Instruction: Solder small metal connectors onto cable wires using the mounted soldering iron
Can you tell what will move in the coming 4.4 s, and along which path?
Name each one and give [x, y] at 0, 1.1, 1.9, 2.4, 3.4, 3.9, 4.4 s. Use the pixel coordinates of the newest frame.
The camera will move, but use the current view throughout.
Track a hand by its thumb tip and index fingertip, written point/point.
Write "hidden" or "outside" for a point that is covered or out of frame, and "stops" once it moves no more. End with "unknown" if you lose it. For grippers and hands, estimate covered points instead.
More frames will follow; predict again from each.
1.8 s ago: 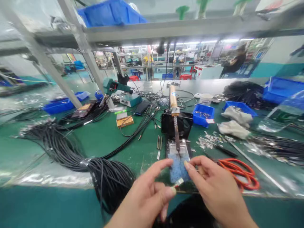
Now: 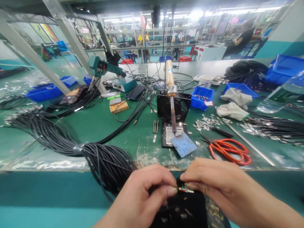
black cable with small metal connector: [184, 189] [181, 185] [181, 193] [176, 183] [178, 181] [178, 183] [178, 184]
left hand: [175, 187]/[181, 200] [173, 179]/[175, 194] [172, 183]/[176, 200] [169, 183]/[176, 193] [180, 184]/[179, 190] [179, 183]/[179, 192] [179, 184]/[179, 193]
right hand: [192, 181]/[181, 189] [193, 168]/[198, 179] [195, 186]/[184, 200] [199, 193]/[188, 199] [181, 177]/[180, 190] [181, 179]/[181, 192] [180, 179]/[181, 193]

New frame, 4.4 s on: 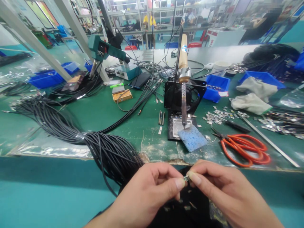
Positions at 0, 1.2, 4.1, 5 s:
black cable with small metal connector: [186, 179] [186, 180] [185, 135] [184, 134]
blue square sponge: [193, 139] [193, 139] hidden [187, 128]
left hand: [188, 180]/[187, 189] [189, 179]/[191, 191] [187, 132]/[186, 144] [186, 133]/[186, 142]

